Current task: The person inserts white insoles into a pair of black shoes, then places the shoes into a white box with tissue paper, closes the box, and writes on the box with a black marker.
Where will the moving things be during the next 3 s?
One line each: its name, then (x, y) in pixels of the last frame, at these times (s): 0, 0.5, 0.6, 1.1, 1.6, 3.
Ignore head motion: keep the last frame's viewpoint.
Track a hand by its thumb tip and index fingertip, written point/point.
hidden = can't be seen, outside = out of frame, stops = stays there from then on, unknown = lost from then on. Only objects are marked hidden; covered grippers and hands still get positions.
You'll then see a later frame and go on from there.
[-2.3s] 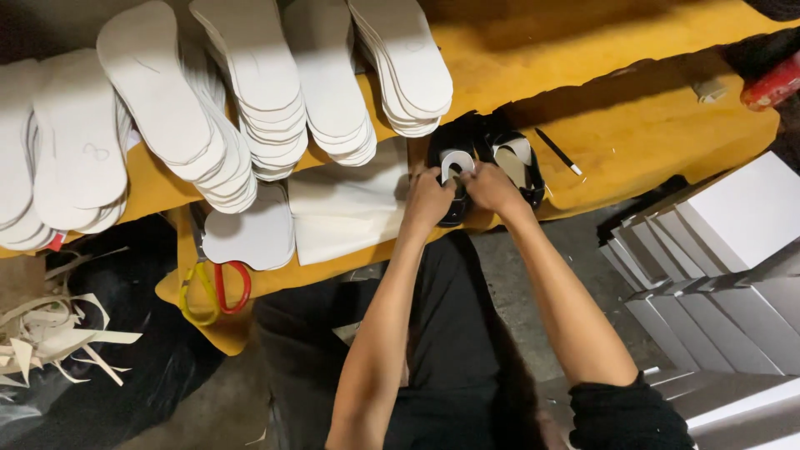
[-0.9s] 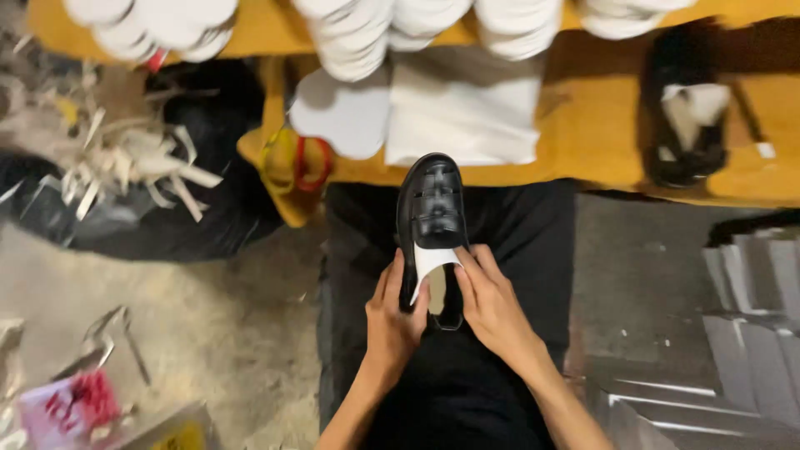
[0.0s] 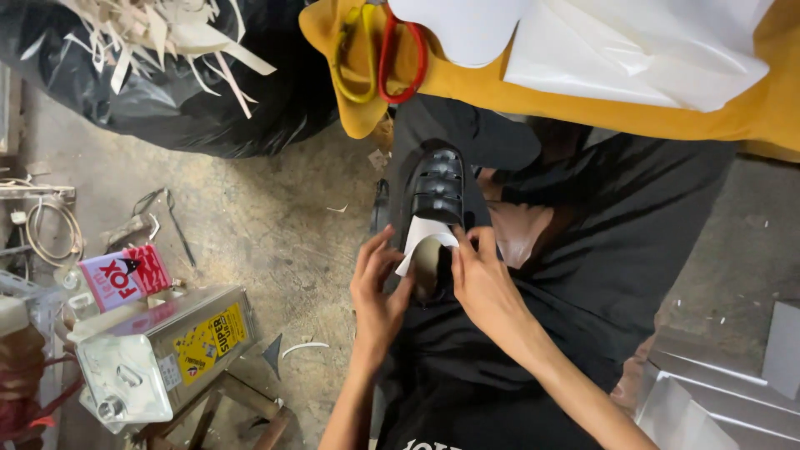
white insole insert: (428, 234) (433, 228) (435, 228) (426, 226) (429, 218) (429, 210)
left hand: (414, 267)/(405, 260) (415, 262)/(408, 254) (416, 265)/(413, 254) (408, 258)/(402, 264) (413, 239)/(406, 243) (403, 222)/(400, 218)
right hand: (456, 249)/(454, 227) (454, 252)/(457, 223) (457, 252)/(458, 228) (448, 249)/(448, 232) (446, 241)/(449, 238) (451, 225)/(461, 225)

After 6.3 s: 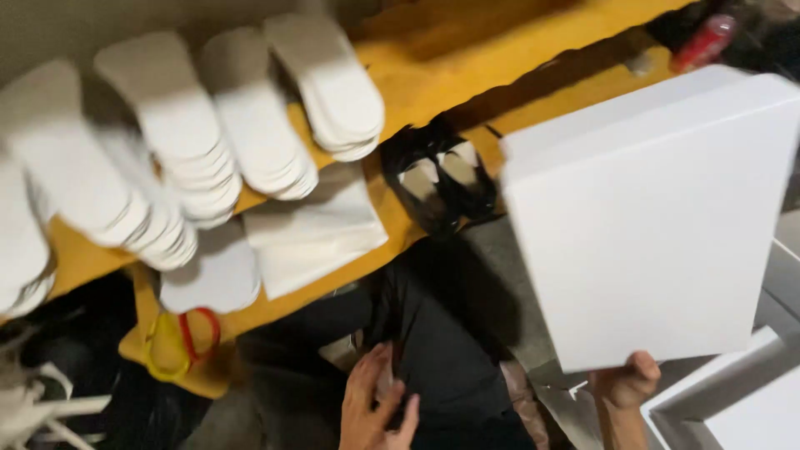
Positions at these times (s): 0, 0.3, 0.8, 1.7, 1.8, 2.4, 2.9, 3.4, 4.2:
white shoe box: (644, 225) (407, 370) (303, 448) outside (334, 435) (330, 439) (331, 425) (327, 418) (280, 426)
white tissue paper sheet: (315, 231) (315, 231) (315, 231) (315, 231) (315, 231) (315, 231) (312, 228) (283, 227) (378, 253)
right hand: (628, 347)/(613, 333) (500, 360)/(485, 337) (325, 421)/(343, 350) (406, 327)/(383, 295) (424, 328)/(404, 296) (387, 323)/(385, 297) (329, 226)/(328, 220) (319, 221)/(327, 214) (429, 218)/(424, 210)

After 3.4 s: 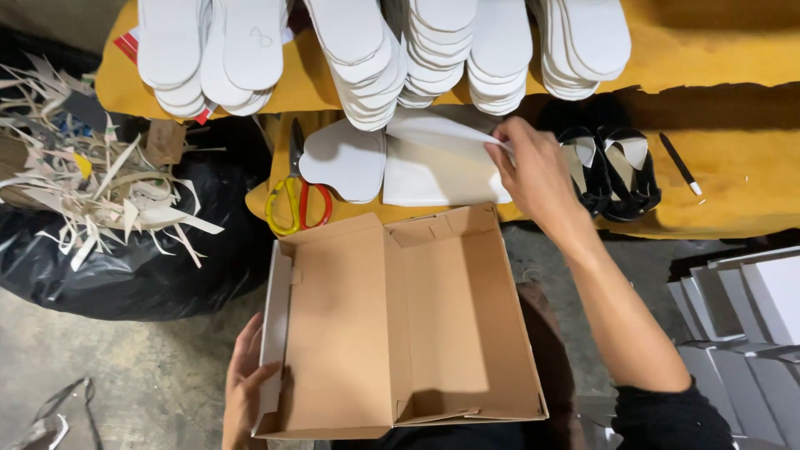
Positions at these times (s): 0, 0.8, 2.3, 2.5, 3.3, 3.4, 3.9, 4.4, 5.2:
white shoe box: (400, 325) (386, 315) stops
white tissue paper sheet: (448, 140) (537, 194) (521, 290) (518, 298) (456, 299) (451, 298) stops
left hand: (277, 366)/(259, 315) (223, 358)/(219, 309) (391, 318)/(378, 335) (380, 308)/(361, 289) (547, 417)/(536, 364) (546, 418)/(534, 365) (543, 421)/(537, 369) (469, 383)/(451, 359) (461, 394)/(444, 364)
right hand: (491, 146)/(501, 142) (632, 180)/(625, 172) (648, 306)/(666, 290) (649, 312)/(664, 300) (520, 253)/(515, 231) (518, 244)/(517, 238) (458, 327)/(429, 301) (438, 357)/(405, 286) (480, 336)/(457, 278)

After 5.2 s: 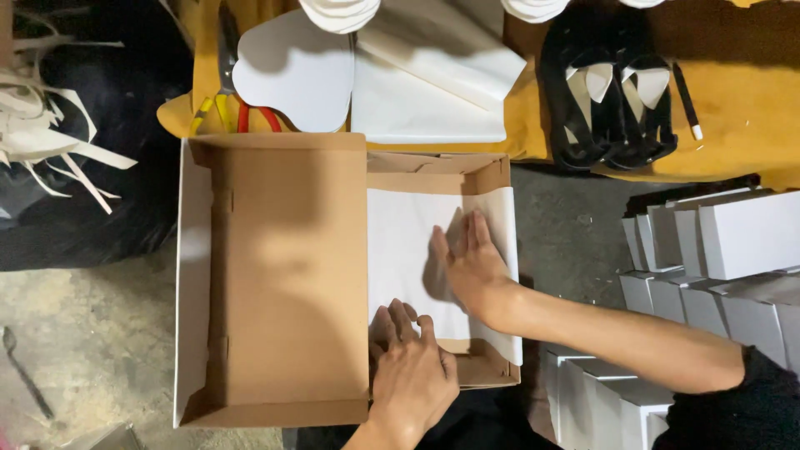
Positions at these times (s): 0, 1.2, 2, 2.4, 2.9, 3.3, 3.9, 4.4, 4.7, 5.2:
black leather shoe: (641, 90) (766, 186) (514, 262) (517, 260) (509, 252) (479, 279) (475, 278) (470, 266) stops
white tissue paper sheet: (438, 265) (448, 281) (448, 281) (448, 281) (448, 281) (448, 281) (448, 281) (448, 281) (420, 271) (492, 320)
left hand: (440, 357)/(422, 323) (438, 351)/(427, 324) (443, 358)/(433, 373) (445, 356)/(431, 372) (445, 357)/(428, 339) (442, 358)/(422, 330) (437, 359)/(418, 334) (440, 357)/(420, 333) (453, 361)/(443, 344) (496, 434)/(479, 433)
right hand: (461, 293)/(439, 230) outside (533, 119)/(561, 155) (512, 132)/(543, 156) (479, 157)/(509, 149) (455, 192)/(444, 193) (472, 199)/(464, 196) (500, 282)/(496, 272) (509, 280)/(502, 279) (486, 312)/(494, 279)

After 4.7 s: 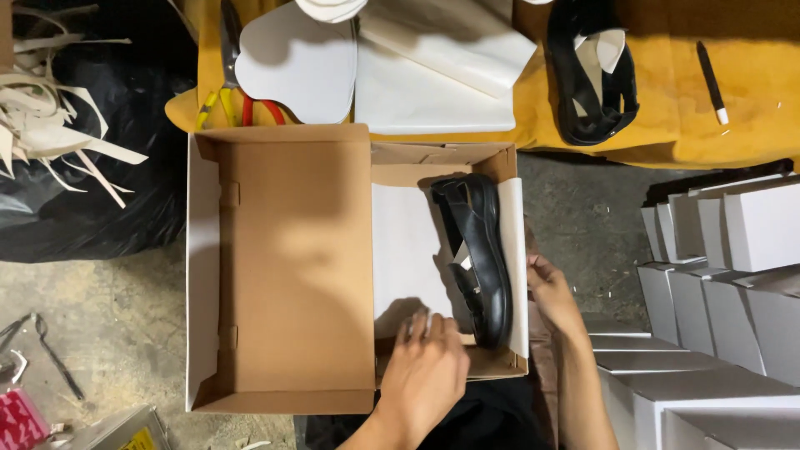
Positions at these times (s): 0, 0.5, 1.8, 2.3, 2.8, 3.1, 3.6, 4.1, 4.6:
black leather shoe: (592, 70) (592, 70) (442, 278) (415, 271) (413, 269) hidden hidden hidden hidden
white shoe box: (369, 269) (369, 269) (374, 266) (393, 261) (415, 256) (430, 253) (461, 261) (457, 264) (446, 267)
white tissue paper sheet: (422, 257) (479, 302) (501, 244) (501, 244) (501, 244) (501, 244) hidden hidden hidden
left hand: (458, 348)/(448, 331) (499, 420)/(482, 420) (136, 324)/(184, 284) unknown
right hand: (518, 268)/(511, 266) (489, 299)/(497, 265) (460, 315)/(488, 228) (446, 306)/(446, 240) (433, 328)/(442, 250) (486, 347)/(463, 294) (545, 198)/(540, 174) (529, 178)/(508, 169) (515, 179)/(500, 168)

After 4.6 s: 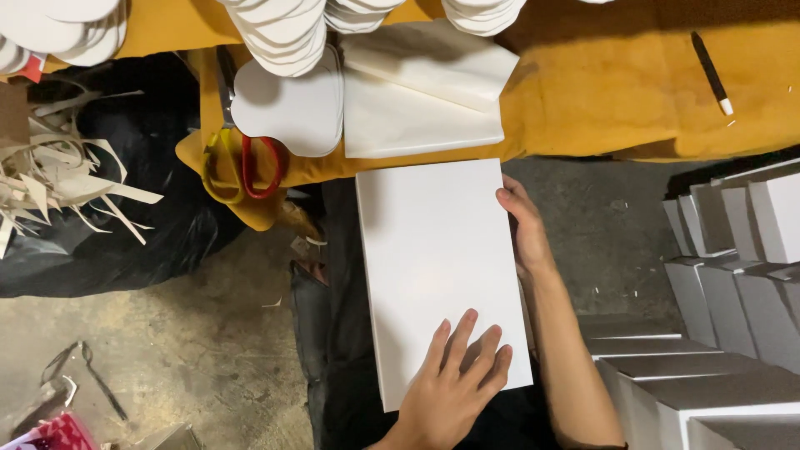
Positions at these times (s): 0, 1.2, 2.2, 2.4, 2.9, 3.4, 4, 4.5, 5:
white shoe box: (442, 283) (436, 291) (438, 283) (444, 285) (452, 293) (476, 352) (477, 280) (474, 270) (476, 268)
black marker with white end: (711, 72) (702, 70) (592, 318) (553, 328) (591, 331) outside (723, 438) (687, 411) (689, 409)
left hand: (491, 376)/(508, 349) (431, 386)/(434, 388) (448, 392)/(474, 381) (448, 376)/(478, 381) (464, 398)/(495, 397) (498, 440)/(544, 370) (513, 381)/(547, 310) (510, 369)/(545, 301) (510, 369)/(548, 302)
right hand: (501, 194)/(488, 183) (713, 85)/(717, 77) (597, 314)/(575, 296) (521, 321)/(529, 312) (556, 319)/(563, 308) (697, 434)/(711, 407) (592, 340)/(610, 355) (590, 334)/(607, 348) (593, 334)/(611, 348)

